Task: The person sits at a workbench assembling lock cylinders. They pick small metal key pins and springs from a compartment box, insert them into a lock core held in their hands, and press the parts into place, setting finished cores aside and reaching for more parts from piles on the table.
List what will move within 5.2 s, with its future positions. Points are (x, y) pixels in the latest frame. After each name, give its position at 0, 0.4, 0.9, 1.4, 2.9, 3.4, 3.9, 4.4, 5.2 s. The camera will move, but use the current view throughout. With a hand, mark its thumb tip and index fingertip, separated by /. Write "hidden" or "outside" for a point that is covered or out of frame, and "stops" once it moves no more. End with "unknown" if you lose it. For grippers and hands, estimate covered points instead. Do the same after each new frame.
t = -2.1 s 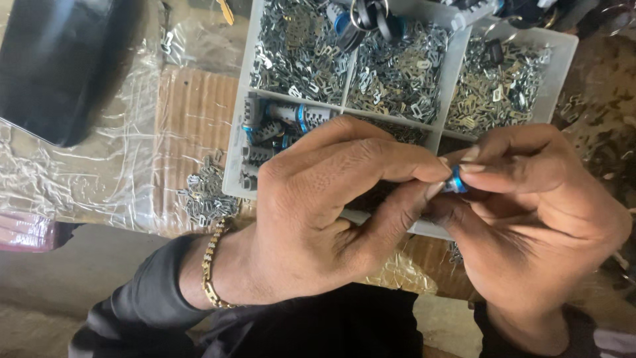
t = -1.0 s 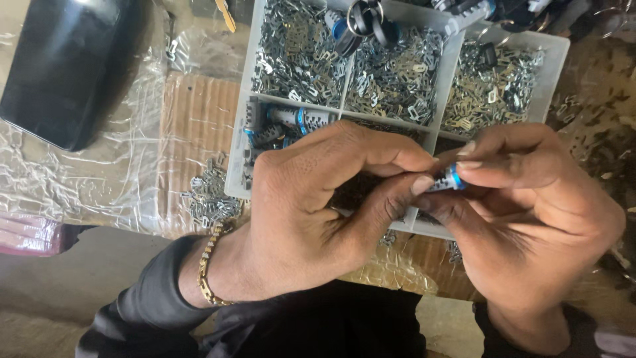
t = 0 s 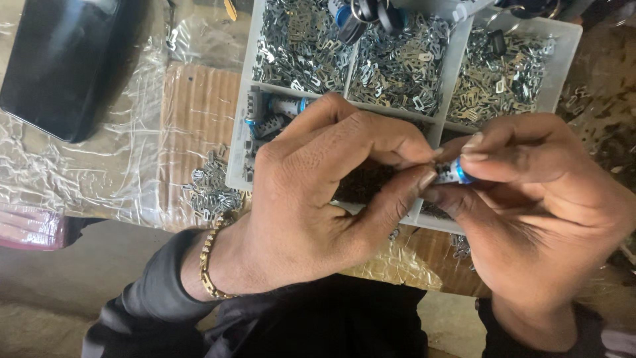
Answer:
grey lock core with blue ring: (450, 173) (466, 148) (457, 173) (472, 150) (445, 133) (395, 317) (404, 308) outside (587, 357)
left hand: (411, 184)/(406, 161) (394, 162)/(390, 141) (424, 175)/(411, 137) (400, 166)/(402, 150) (357, 142)/(355, 128) (613, 196)/(623, 190) (456, 258)/(490, 237) (478, 343)/(502, 331) (158, 286)/(155, 271)
right hand: (448, 179)/(472, 154) (449, 164)/(495, 120) (451, 177)/(481, 154) (450, 162)/(504, 122) (426, 169)/(479, 97) (385, 335)/(414, 315) (396, 330)/(424, 315) outside (606, 341)/(591, 305)

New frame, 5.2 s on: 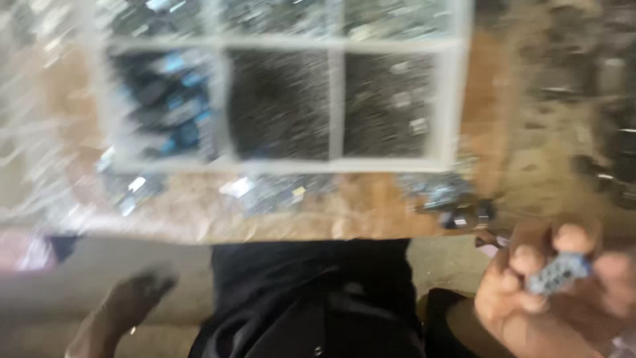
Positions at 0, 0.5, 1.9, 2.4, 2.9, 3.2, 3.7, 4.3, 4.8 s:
grey lock core with blue ring: (558, 273) (354, 279) (418, 273) (431, 299) (391, 282) (376, 273) (371, 273) (345, 308) (399, 276)
left hand: (153, 287)/(147, 273) (236, 230)/(186, 183) (375, 243)/(393, 202) (344, 240)/(368, 215) (329, 259)/(351, 237) (330, 289)/(333, 283) (351, 282)/(348, 275) (342, 299)/(346, 280) (317, 255)/(326, 243)
right hand: (576, 252)/(559, 219) (361, 300)/(363, 264) (407, 294)/(436, 265) (418, 313)/(442, 279) (383, 295)/(403, 260) (375, 294)/(392, 254) (367, 291)/(380, 252) (350, 316)/(359, 292) (393, 295)/(412, 259)

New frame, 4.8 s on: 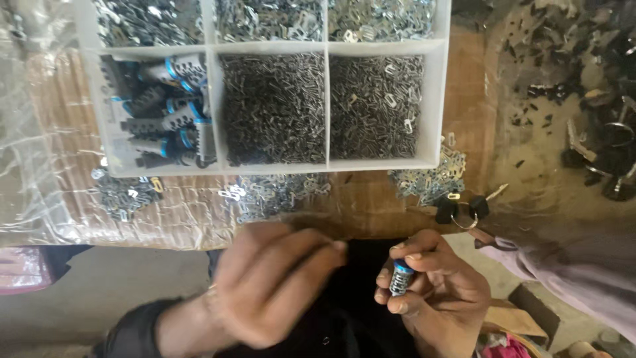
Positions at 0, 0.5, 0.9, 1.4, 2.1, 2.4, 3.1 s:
grey lock core with blue ring: (400, 278) (365, 275) (323, 284) (336, 285) (373, 256) (358, 257) (360, 268)
left hand: (317, 260)/(325, 247) (294, 281)/(292, 279) (287, 310)/(299, 297) (254, 236)/(200, 195) (245, 246)/(212, 215) (238, 272)/(221, 267) (331, 291)/(335, 277)
right hand: (395, 299)/(412, 261) (367, 298)/(378, 256) (340, 302)/(348, 267) (340, 308)/(334, 266) (385, 277)/(379, 242) (362, 280)/(367, 241) (369, 289)/(375, 250)

